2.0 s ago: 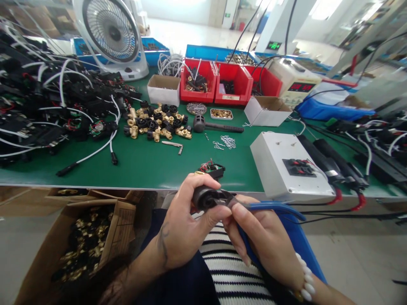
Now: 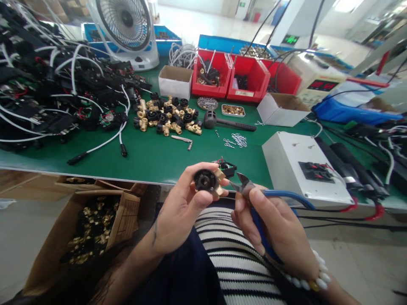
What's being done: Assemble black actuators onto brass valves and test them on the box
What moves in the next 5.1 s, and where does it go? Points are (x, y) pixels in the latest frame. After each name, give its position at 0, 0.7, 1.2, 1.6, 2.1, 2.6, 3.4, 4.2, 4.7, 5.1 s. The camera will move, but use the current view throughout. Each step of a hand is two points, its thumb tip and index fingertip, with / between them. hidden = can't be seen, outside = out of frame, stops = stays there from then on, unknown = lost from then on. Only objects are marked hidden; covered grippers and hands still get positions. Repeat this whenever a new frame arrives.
brass valve with black collar: (207, 182) (209, 192) (208, 195) (206, 195) (206, 198) (207, 198) (211, 193) (211, 192) (208, 200) (206, 194)
blue-handled cutting pliers: (262, 202) (253, 210) (253, 213) (251, 211) (250, 210) (250, 210) (256, 210) (252, 207) (249, 208) (251, 197)
left hand: (216, 192)/(218, 168) (232, 204)/(223, 172) (236, 204)/(221, 183) (235, 202)/(217, 183) (237, 203)/(219, 186) (233, 202)/(218, 187) (232, 200)/(221, 174) (235, 203)/(221, 175) (234, 203)/(221, 190) (234, 199)/(218, 185)
right hand: (248, 183)/(236, 209) (233, 194)/(232, 223) (234, 196)/(230, 228) (233, 192)/(229, 221) (232, 191)/(231, 228) (231, 191)/(229, 222) (234, 193)/(244, 233) (239, 187)/(239, 228) (234, 191)/(228, 226) (241, 175)/(233, 214)

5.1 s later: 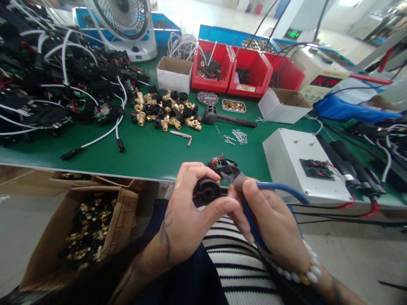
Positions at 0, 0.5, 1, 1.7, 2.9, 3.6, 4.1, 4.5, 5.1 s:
brass valve with black collar: (207, 191) (209, 190) (221, 193) (269, 182) (238, 198) (230, 197) (233, 198) (253, 187) (278, 216)
blue-handled cutting pliers: (256, 195) (245, 168) (261, 171) stops
black actuator with circuit board: (223, 164) (223, 164) (223, 164) (224, 167) (232, 167) (221, 166) (225, 168) (245, 154) (263, 171)
left hand: (236, 197)/(219, 182) (236, 200)/(220, 176) (249, 208)/(237, 177) (232, 174)/(221, 156) (227, 174)/(229, 134) (216, 172)/(215, 138) (222, 175)/(220, 140) (248, 197)/(232, 142) (262, 221)/(251, 161)
right hand: (244, 172)/(234, 212) (242, 170)/(243, 169) (219, 212)/(220, 187) (285, 183)/(262, 180) (239, 204)/(235, 182) (231, 202)/(223, 178) (236, 201)/(226, 179) (258, 186)/(248, 168) unknown

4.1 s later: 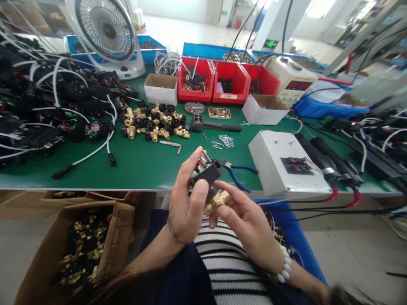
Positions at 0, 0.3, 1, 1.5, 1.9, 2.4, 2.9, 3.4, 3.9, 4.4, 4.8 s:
brass valve with black collar: (216, 200) (231, 188) (251, 213) (238, 200) (228, 200) (212, 185) (210, 184) (221, 193) (225, 199) (219, 198) (213, 182)
black actuator with circuit board: (205, 173) (222, 159) (237, 173) (224, 172) (216, 174) (204, 170) (202, 170) (211, 173) (213, 174) (208, 175) (205, 167)
small metal retaining clip: hidden hidden hidden hidden hidden hidden (216, 137) (225, 172) (220, 181) (214, 175) (210, 172)
left hand: (202, 180)/(199, 149) (229, 198)/(207, 150) (243, 219)/(222, 166) (236, 209)/(217, 164) (226, 206)/(209, 166) (213, 189)/(200, 165) (210, 190)/(199, 164) (222, 199)/(206, 161) (226, 204)/(208, 162) (219, 200)/(206, 162) (215, 188)/(202, 158)
right hand: (216, 203)/(210, 183) (234, 187)/(228, 172) unknown

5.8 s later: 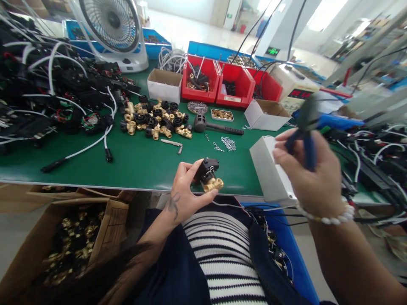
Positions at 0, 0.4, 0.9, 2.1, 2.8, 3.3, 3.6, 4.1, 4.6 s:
blue-handled cutting pliers: (305, 134) (307, 132) (234, 175) (236, 179) stops
dark gray mallet: (211, 127) (211, 127) (211, 127) (211, 120) (303, 137) (336, 120) (314, 133) (237, 188) (262, 161)
left hand: (214, 190)/(204, 160) (214, 191)/(204, 161) (214, 191)/(205, 161) (214, 192)/(206, 161) (218, 191)/(209, 162) stops
right hand: (265, 157)/(264, 149) (261, 155)/(263, 147) (231, 182)/(238, 173) (215, 120)/(221, 125) (297, 160)/(291, 181) (307, 152)/(296, 180) (294, 157)/(293, 186) (271, 175)/(285, 199) (264, 175)/(280, 197)

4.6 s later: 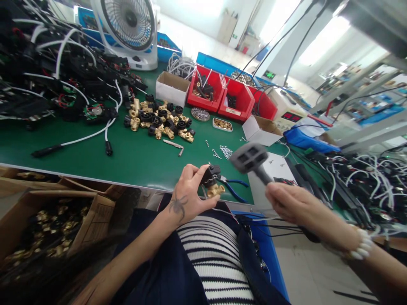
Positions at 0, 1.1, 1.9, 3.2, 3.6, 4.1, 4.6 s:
dark gray mallet: (259, 171) (260, 153) (206, 180) (288, 167) (281, 169) (240, 183) (285, 167)
left hand: (215, 194)/(210, 166) (217, 195)/(214, 166) (219, 198)/(221, 172) (217, 194)/(210, 182) stops
right hand: (262, 183)/(272, 205) (237, 181)/(240, 182) (222, 184)/(214, 185) (275, 177)/(268, 202) (272, 176)/(267, 202) (251, 186)/(261, 209) (269, 175)/(270, 204)

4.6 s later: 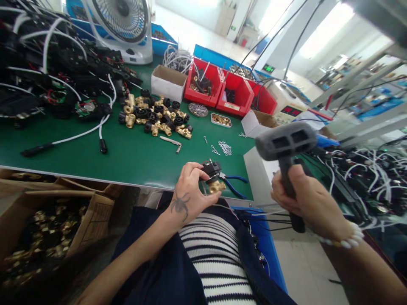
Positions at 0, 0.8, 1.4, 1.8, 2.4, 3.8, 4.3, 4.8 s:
dark gray mallet: (286, 163) (236, 184) (274, 166) (268, 162) (218, 171) (281, 166) (237, 181) (263, 169)
right hand: (270, 171)/(271, 200) (252, 180)/(262, 206) (263, 172)/(269, 201) (249, 179)/(248, 183) (218, 193)/(209, 170) (269, 170)/(265, 195) (248, 180)/(255, 202) (257, 172)/(260, 196)

